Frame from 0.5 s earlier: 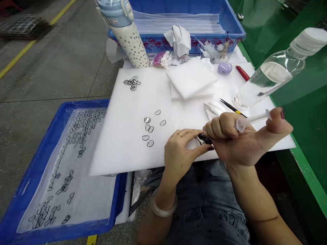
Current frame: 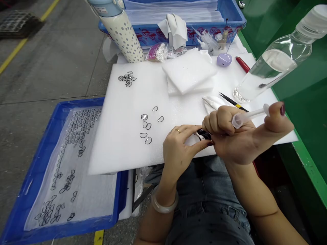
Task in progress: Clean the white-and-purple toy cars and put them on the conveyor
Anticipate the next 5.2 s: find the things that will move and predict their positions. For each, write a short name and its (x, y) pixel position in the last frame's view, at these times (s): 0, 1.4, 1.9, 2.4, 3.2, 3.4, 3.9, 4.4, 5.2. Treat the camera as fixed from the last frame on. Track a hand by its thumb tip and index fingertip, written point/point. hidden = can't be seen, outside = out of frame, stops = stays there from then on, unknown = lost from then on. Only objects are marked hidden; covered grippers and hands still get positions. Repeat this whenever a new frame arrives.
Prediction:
clear plastic syringe: (236, 121) (195, 59) stops
white wiping cloth: (212, 103) (223, 111) (242, 125) outside (301, 88) (320, 69) outside (310, 72) (218, 136)
clear bottle with white cap: (276, 61) (276, 61) (276, 61) (276, 61) outside (319, 54) (299, 56) (282, 60) (282, 60)
small black-rimmed clear piece: (145, 125) hidden (141, 127) hidden hidden hidden (194, 141) (186, 139) (191, 142)
left hand: (212, 138)/(204, 129) (164, 128)/(163, 122) (137, 125)/(141, 122) (164, 138)/(172, 134) (167, 136)/(175, 140) (173, 138)/(180, 138) (194, 138)/(200, 136) (189, 139)/(192, 136) (192, 142)/(192, 138)
right hand: (304, 81)/(238, 135) (226, 84)/(227, 94) (250, 101)/(256, 116) outside outside unknown

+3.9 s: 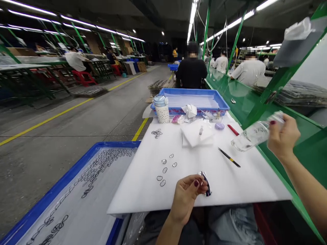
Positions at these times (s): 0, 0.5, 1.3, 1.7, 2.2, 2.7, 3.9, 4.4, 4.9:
white wiping cloth: (276, 120) (253, 148) (215, 182) (217, 184) (214, 186) (213, 186) (217, 185) (207, 197) (212, 177)
clear bottle with white cap: (255, 134) (248, 135) stops
small black-rimmed clear piece: (199, 183) (196, 172) (202, 171) hidden hidden hidden hidden hidden hidden
left hand: (200, 181)/(203, 181) (196, 181)/(198, 180) (198, 183)/(198, 182) (201, 189)/(203, 185) (203, 186)/(203, 179) (202, 186)/(203, 179) (203, 189)/(207, 178) (200, 187)/(206, 180) (201, 187)/(206, 181)
right hand: (264, 128)/(271, 128) (257, 137)/(248, 144) (215, 186)/(212, 185) (219, 184)/(215, 183) (211, 183)/(209, 183) (209, 183)/(208, 183) (219, 185)/(214, 182) (211, 198)/(206, 196) (212, 179)/(208, 180)

